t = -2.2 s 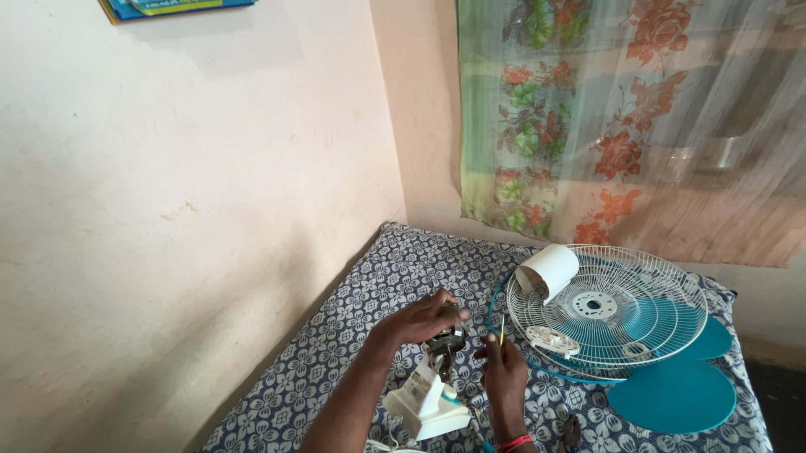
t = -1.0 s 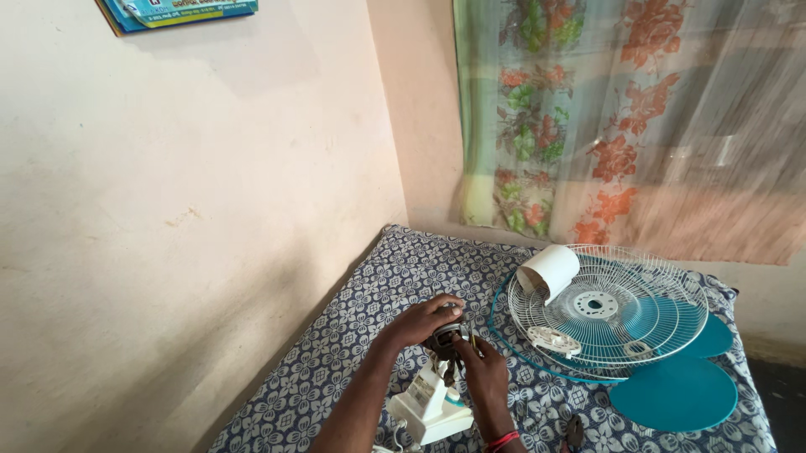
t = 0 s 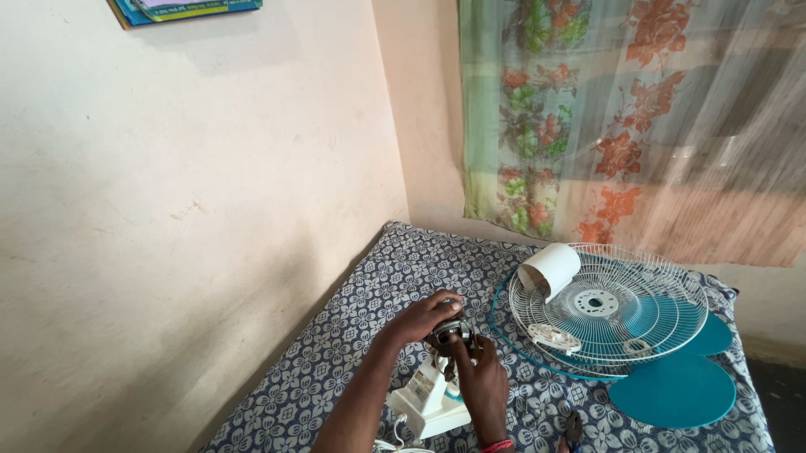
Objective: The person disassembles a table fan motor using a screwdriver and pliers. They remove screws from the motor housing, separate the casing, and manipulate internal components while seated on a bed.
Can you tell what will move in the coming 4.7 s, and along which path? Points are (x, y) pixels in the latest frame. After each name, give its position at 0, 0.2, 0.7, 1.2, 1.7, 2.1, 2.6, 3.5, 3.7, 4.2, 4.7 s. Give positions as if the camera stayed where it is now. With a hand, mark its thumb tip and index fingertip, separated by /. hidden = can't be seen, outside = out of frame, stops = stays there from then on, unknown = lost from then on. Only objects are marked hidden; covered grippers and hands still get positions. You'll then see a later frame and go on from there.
right hand: (456, 339)/(479, 341) (435, 355)/(488, 325) (435, 349)/(478, 328) (439, 352)/(481, 340) (438, 354)/(482, 343) (440, 355)/(479, 344) (440, 354)/(477, 344) (440, 359)/(479, 347) stops

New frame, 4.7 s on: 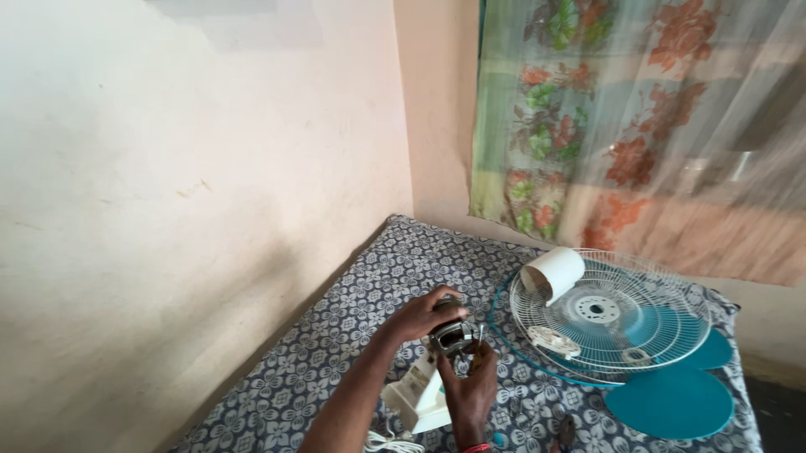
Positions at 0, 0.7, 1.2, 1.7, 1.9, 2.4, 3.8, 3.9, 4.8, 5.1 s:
left hand: (464, 310)/(459, 297) (458, 308)/(460, 302) (456, 307)/(460, 303) (459, 310)/(463, 307) (464, 310)/(465, 306) (457, 309)/(462, 307) (465, 320)/(454, 315) stops

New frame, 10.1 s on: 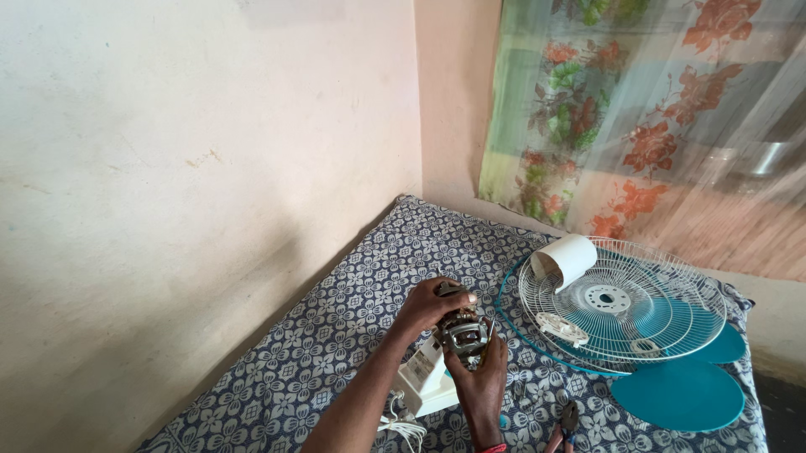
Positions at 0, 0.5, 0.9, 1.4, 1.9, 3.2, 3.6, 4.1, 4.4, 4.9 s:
table fan motor on white base: (456, 312) (456, 312) (454, 313) (454, 314) (453, 313) (471, 314) stops
metal motor end casing: (466, 337) (468, 342) (468, 344) (464, 343) (460, 341) (481, 344) (483, 340) (483, 342) (484, 345) (486, 348)
yellow-handled screwdriver: (490, 337) (492, 340) (491, 342) (510, 347) (508, 372) hidden hidden hidden hidden hidden
left hand: (471, 303)/(459, 296) (471, 305)/(459, 296) (471, 305)/(459, 297) (470, 306)/(459, 298) (467, 304)/(457, 297) (489, 307)/(473, 299) stops
right hand: (448, 353)/(488, 331) (448, 359)/(496, 331) (448, 356)/(490, 330) (504, 349)/(495, 339) (484, 370)/(481, 370) (448, 352)/(511, 330) (451, 352)/(514, 327) (452, 347)/(514, 327) (452, 350)/(515, 328) (450, 352)/(509, 332)

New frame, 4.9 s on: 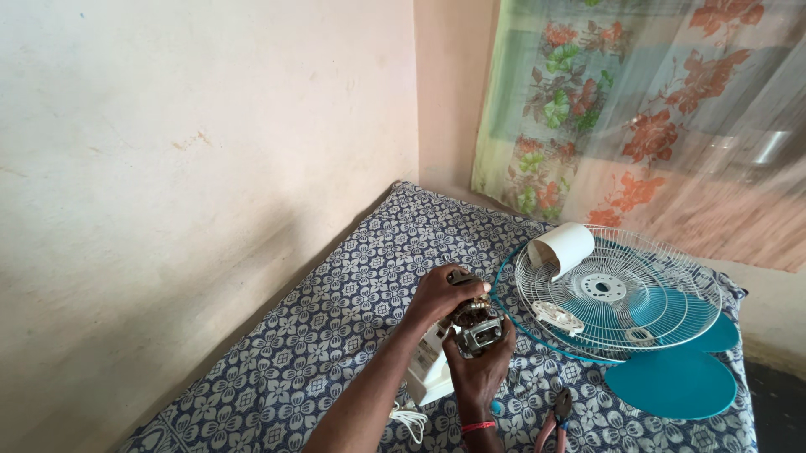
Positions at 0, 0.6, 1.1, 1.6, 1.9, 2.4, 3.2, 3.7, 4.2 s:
yellow-handled screwdriver: hidden hidden hidden hidden hidden (495, 365) (501, 354) (502, 356) (506, 346)
left hand: (485, 291)/(470, 287) (485, 294)/(472, 286) (485, 294)/(469, 286) (480, 291)/(466, 285) (476, 292)/(462, 286) (469, 289)/(454, 282) (468, 289)/(455, 285) (469, 291)/(455, 287) (472, 297)/(459, 289)
right hand: (446, 339)/(505, 319) (448, 339)/(507, 325) (445, 341)/(503, 326) (446, 341)/(504, 330) (447, 340)/(513, 335) (465, 345)/(508, 335) (477, 348)/(492, 333) (478, 354)/(491, 340) (489, 350)/(494, 328)

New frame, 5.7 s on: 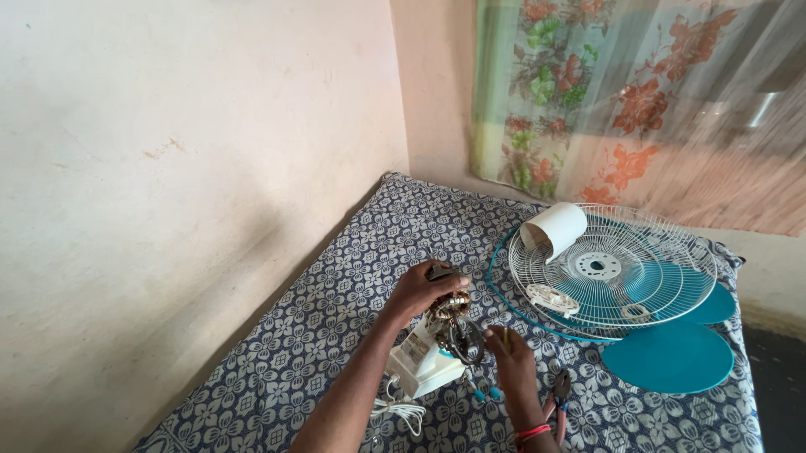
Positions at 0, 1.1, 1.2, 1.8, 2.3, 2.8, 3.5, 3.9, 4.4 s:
yellow-handled screwdriver: (506, 336) (471, 324) (471, 323) (477, 324) (482, 324) (485, 329) (482, 331) (477, 331) (478, 323)
left hand: (465, 287)/(452, 281) (464, 271)/(455, 264) (463, 269)/(451, 259) (454, 262)/(440, 254) (459, 266)/(447, 266) (463, 264)/(435, 249) (462, 266)/(435, 253) (461, 269)/(433, 252) (474, 286)/(431, 250)
right hand: (493, 331)/(490, 328) (462, 324)/(467, 334) (462, 323)/(466, 337) (463, 325)/(464, 347) (463, 327)/(461, 345) (470, 326)/(463, 338) (467, 326)/(459, 339) stops

